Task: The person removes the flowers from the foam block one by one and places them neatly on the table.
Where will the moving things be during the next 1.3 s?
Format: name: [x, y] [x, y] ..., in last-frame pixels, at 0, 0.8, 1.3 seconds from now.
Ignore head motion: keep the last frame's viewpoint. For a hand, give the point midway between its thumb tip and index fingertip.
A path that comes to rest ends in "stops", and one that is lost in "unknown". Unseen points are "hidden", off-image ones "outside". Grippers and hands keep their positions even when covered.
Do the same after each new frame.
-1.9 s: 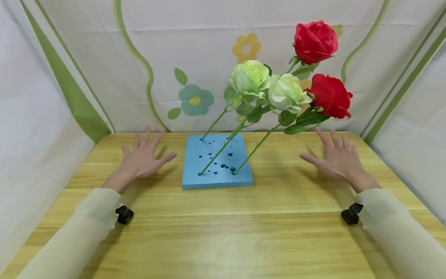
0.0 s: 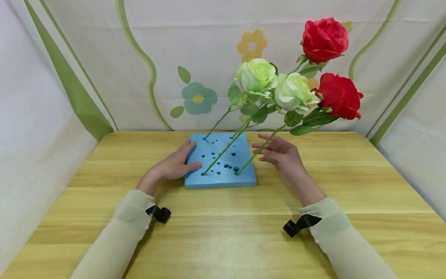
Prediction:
right hand: [260, 142] [252, 159] [253, 157]

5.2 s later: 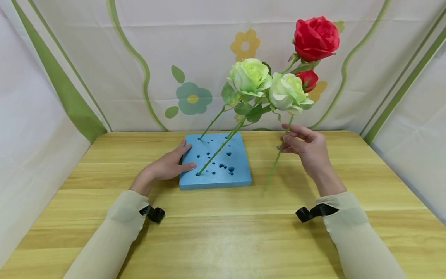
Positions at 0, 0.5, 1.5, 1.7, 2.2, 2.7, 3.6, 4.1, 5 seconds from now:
red artificial rose: [289, 126] [295, 129] [285, 145] [285, 147] [284, 153] stops
right hand: [285, 131] [289, 134] [287, 150] [287, 153] [286, 160] [286, 162] [289, 158] [290, 143] [265, 141]

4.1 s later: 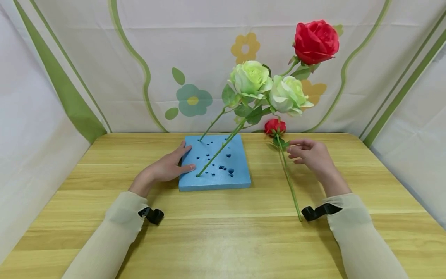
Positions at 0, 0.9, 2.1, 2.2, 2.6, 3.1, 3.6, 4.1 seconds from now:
pale green artificial rose: [241, 126] [241, 126] [241, 126] [241, 126] [241, 126] [247, 135] [254, 143] [256, 143]
right hand: [289, 145] [265, 142] [239, 148] [237, 148] [229, 151] [225, 151] [228, 156] [231, 154]

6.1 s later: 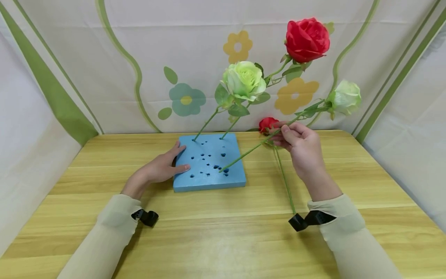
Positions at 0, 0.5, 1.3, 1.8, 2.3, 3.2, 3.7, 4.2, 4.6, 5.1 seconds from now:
pale green artificial rose: [286, 126] [293, 129] [297, 137] [296, 143] [295, 150] [285, 156] stops
right hand: [281, 129] [287, 132] [292, 136] [293, 143] [293, 148] [284, 153] [286, 154] [291, 148] [288, 142] [276, 137]

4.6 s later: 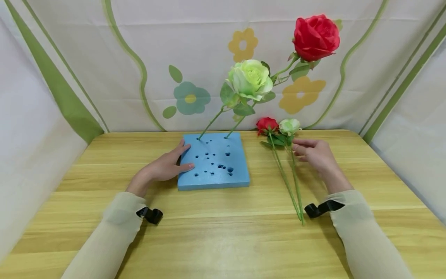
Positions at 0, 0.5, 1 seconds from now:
right hand: [294, 142] [281, 137] [262, 131]

